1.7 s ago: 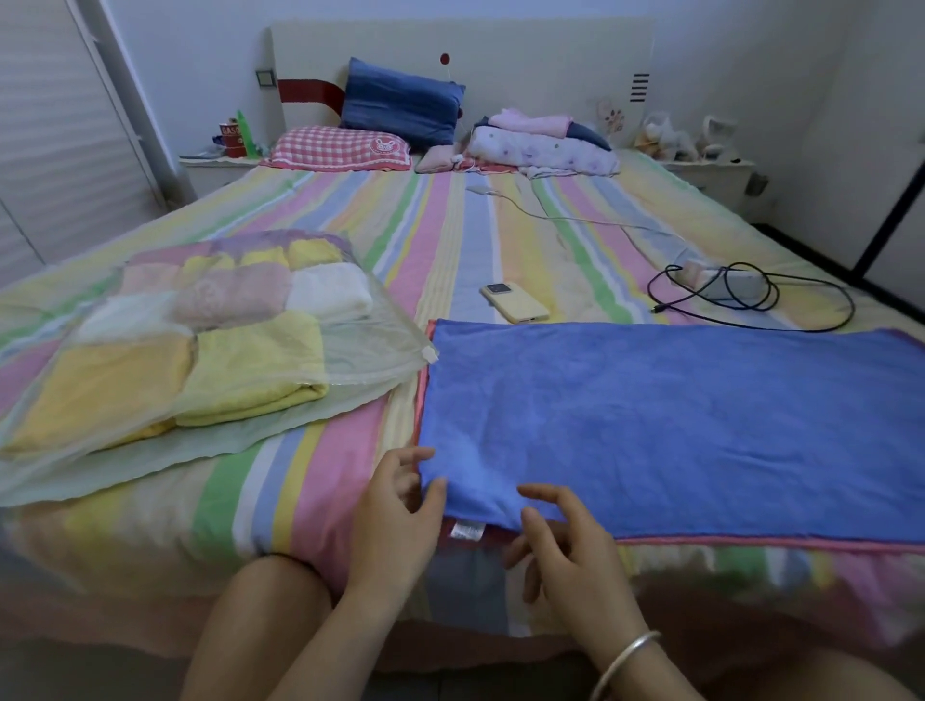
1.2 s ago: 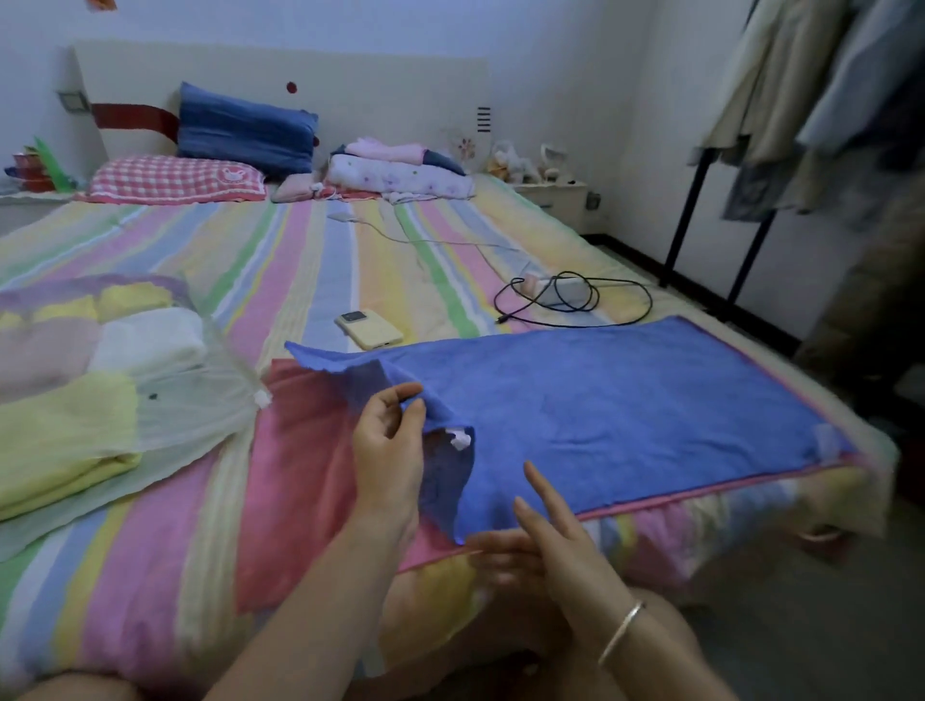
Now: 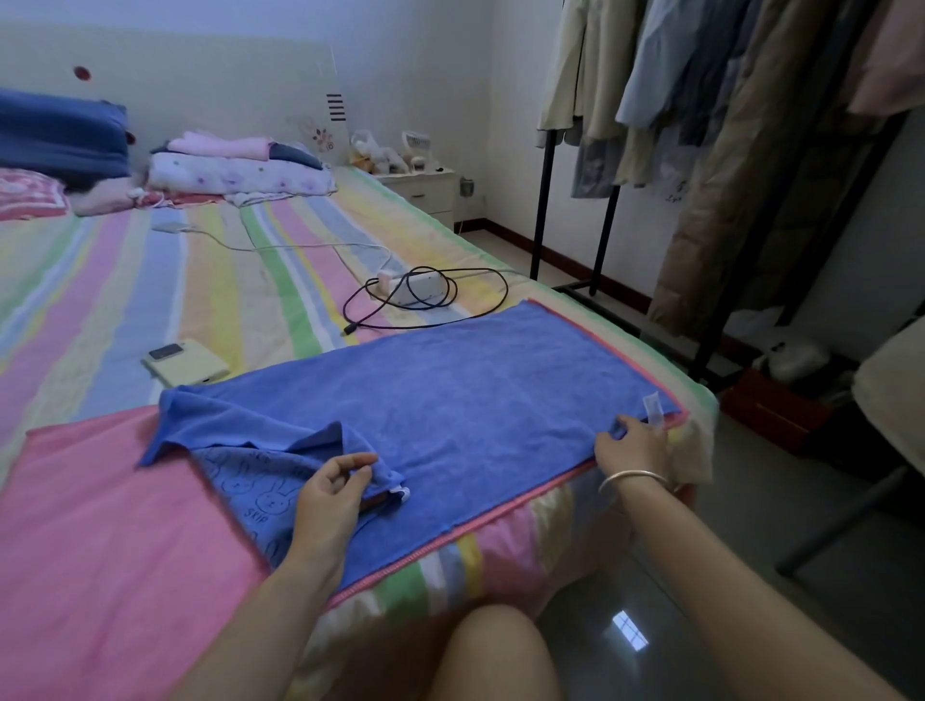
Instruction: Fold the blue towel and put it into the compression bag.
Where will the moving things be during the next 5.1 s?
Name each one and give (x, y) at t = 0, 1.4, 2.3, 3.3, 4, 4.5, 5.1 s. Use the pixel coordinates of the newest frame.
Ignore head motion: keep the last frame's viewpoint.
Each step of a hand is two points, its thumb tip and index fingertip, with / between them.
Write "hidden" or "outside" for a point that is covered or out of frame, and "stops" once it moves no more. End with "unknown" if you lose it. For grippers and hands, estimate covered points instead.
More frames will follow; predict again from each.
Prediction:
blue bunny-print towel: (426, 412) (321, 453) (279, 462) (217, 335) (128, 381) (75, 330) (224, 312)
left hand: (367, 465)/(377, 461) (248, 529)/(247, 498) (239, 540)/(229, 554) (136, 188)/(139, 262) outside outside outside
right hand: (608, 437)/(609, 434) (278, 541)/(257, 512) (239, 536)/(243, 532) (261, 108)/(238, 104) outside outside (396, 104)/(395, 113)

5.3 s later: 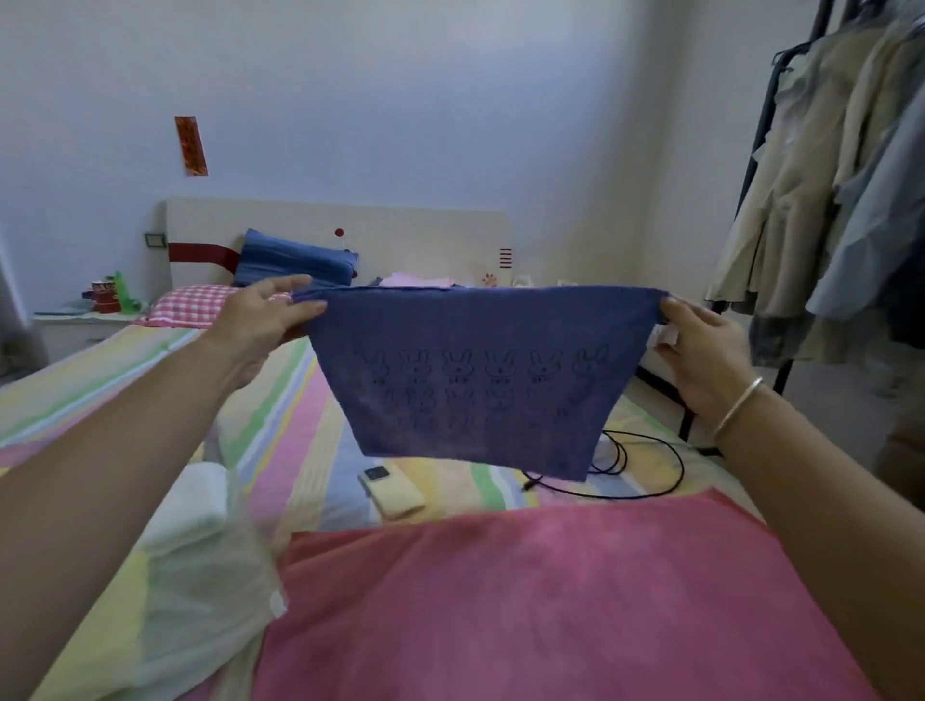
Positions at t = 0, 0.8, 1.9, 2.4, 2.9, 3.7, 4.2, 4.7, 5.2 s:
blue bunny-print towel: (480, 376) (477, 669) (474, 595) (399, 590) (398, 593) (484, 685) (451, 675) outside outside
clear plastic compression bag: (152, 578) (152, 578) (152, 578) (152, 578) (152, 578) (152, 578) (152, 578) outside outside
left hand: (321, 304)/(315, 283) (310, 610)/(309, 608) (503, 588)/(493, 547) (353, 537)/(373, 552) (364, 568)/(360, 539) (488, 661)/(475, 598) (314, 696)/(343, 660) outside outside
right hand: (664, 300)/(658, 292) (670, 608)/(665, 606) (586, 596)/(606, 590) (364, 581)/(385, 527) (455, 590)/(474, 582) (526, 651)/(500, 620) outside/(465, 693) (291, 697)/outside outside

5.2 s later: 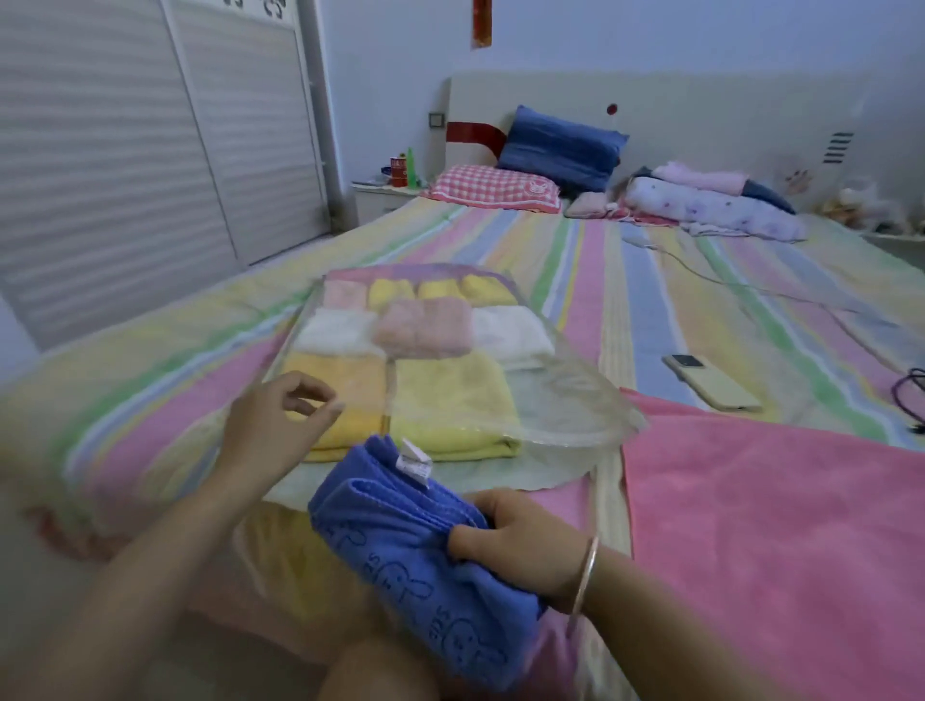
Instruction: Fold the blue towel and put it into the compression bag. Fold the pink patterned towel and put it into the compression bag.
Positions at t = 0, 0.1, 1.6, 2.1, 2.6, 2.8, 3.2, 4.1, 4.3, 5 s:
blue bunny-print towel: (419, 556) (399, 524) hidden hidden (353, 409) (349, 402) (358, 375) stops
pink bunny-print towel: (802, 556) (802, 556) (802, 556) (802, 556) (802, 556) (802, 556) (802, 556) outside outside outside
clear plastic compression bag: (426, 369) (435, 369) (440, 377) (440, 377) (438, 379) (436, 377) (446, 364) stops
left hand: (342, 399)/(335, 397) (341, 371)/(338, 363) (334, 400)/(348, 381) (329, 411)/(343, 392) (309, 448)/(330, 409) (305, 477)/(334, 432) (484, 511)/(518, 483) (833, 591)/(824, 596) (879, 609)/(868, 612) (866, 589)/(838, 554)
right hand: (441, 542)/(434, 560) (407, 500)/(401, 515) unknown

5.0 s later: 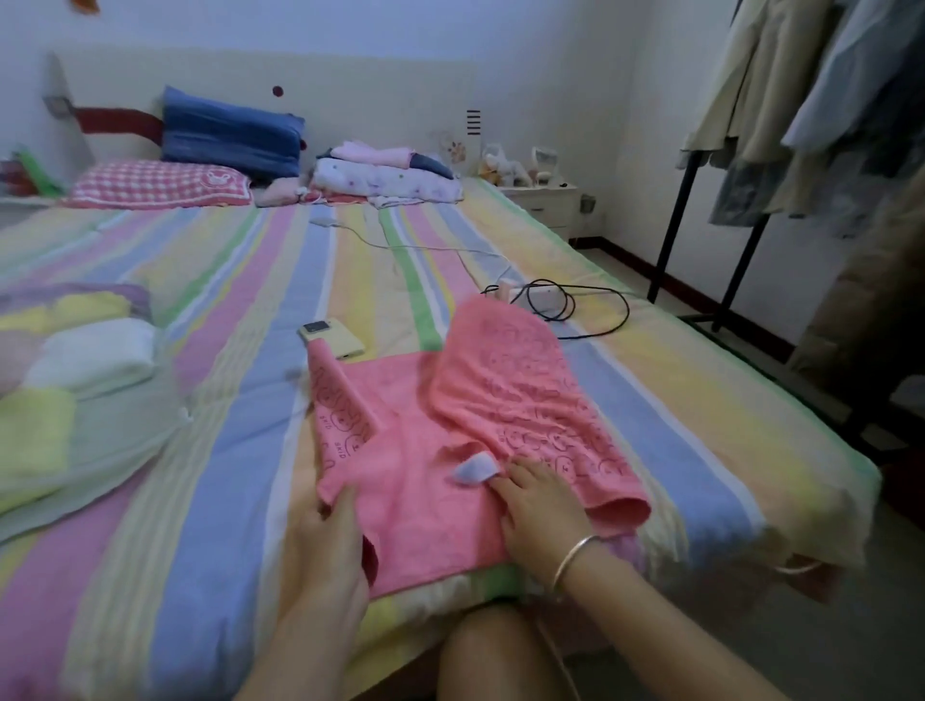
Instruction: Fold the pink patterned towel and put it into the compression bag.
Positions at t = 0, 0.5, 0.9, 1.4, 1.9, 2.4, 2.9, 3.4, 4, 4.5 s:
pink bunny-print towel: (470, 441) (461, 455) (451, 445) (454, 448) (452, 448) (450, 448) (443, 449) (486, 461) (476, 453) (465, 464)
left hand: (350, 475)/(341, 456) (349, 498)/(353, 482) (352, 508)/(367, 496) (341, 501)/(362, 486) (344, 502)/(372, 493) (337, 509)/(394, 503) (368, 502)/(370, 484) (382, 402)/(411, 376) (397, 339)/(402, 342) (372, 389)/(363, 389)
right hand: (507, 514)/(489, 493) (473, 457)/(475, 441) (395, 494)/(405, 495) (372, 483)/(385, 489) (356, 498)/(367, 503) (367, 505)/(376, 513) (418, 517)/(421, 537) (454, 505)/(452, 523) (462, 489)/(466, 503) (459, 492)/(463, 510)

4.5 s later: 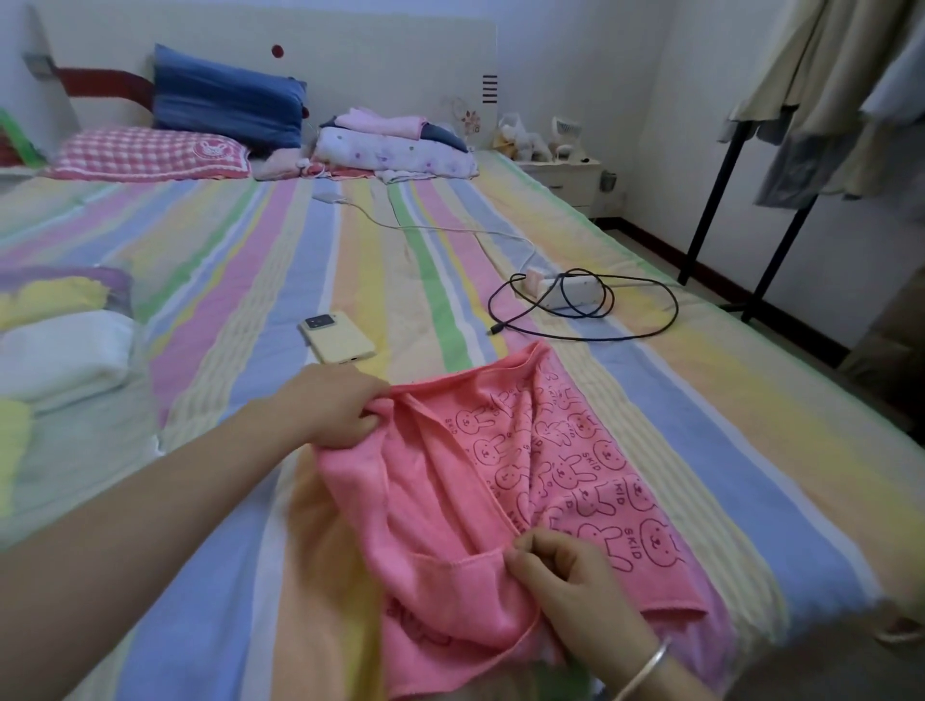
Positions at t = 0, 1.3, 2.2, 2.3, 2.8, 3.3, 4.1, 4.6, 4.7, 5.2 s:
pink bunny-print towel: (499, 499) (508, 433) (398, 378) (371, 270) (386, 424) (401, 518) (404, 450) (391, 438) (394, 439) (464, 527)
left hand: (386, 406)/(376, 405) (238, 239)/(234, 233) (57, 96)/(58, 117) (23, 6)/(8, 21) (26, 432)/outside (155, 491)/(137, 501) (255, 389)/(246, 378) (406, 492)/(412, 425) (367, 475)/(398, 410) (509, 609)/(491, 504)
right hand: (500, 552)/(510, 583) (700, 348)/(672, 359) (645, 86)/(625, 106) (647, 14)/(629, 28) (693, 373)/(653, 379) (641, 465)/(623, 475) (524, 362)/(539, 389) (528, 447)/(538, 459) (528, 444)/(540, 456) (637, 483)/(627, 481)

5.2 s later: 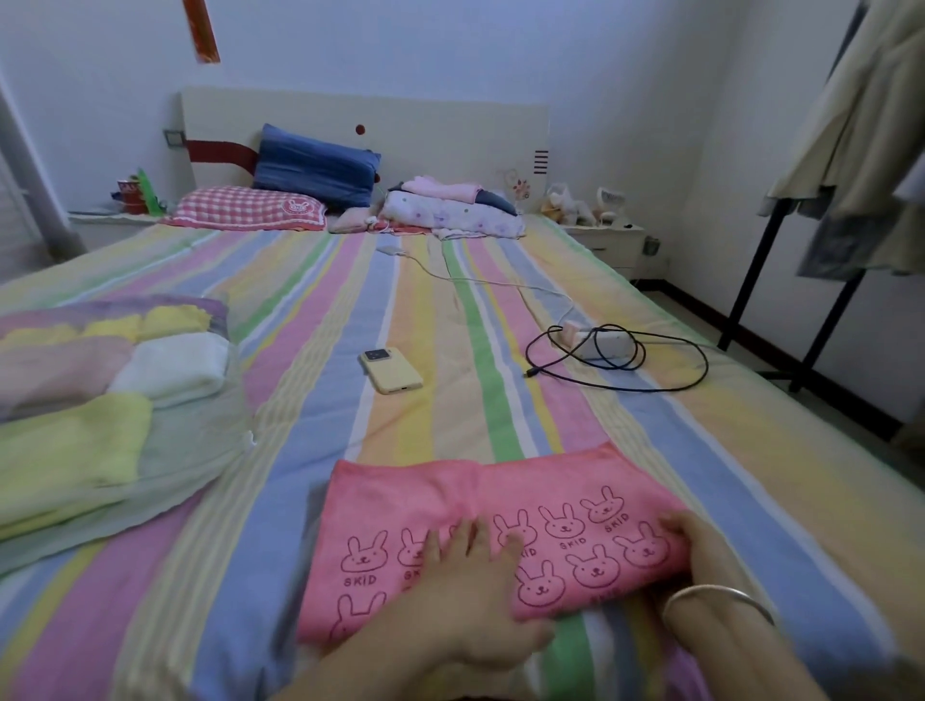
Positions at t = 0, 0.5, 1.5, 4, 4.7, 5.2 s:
pink bunny-print towel: (491, 535) (463, 542) (404, 539) hidden hidden outside
clear plastic compression bag: (101, 412) (101, 412) (101, 412) outside outside outside
left hand: (526, 609)/(516, 519) (464, 493)/(457, 462) (354, 517)/(310, 524) outside outside (57, 532)/(96, 447)
right hand: (648, 510)/(639, 509) (568, 483)/(556, 484) (444, 519)/(493, 483) unknown

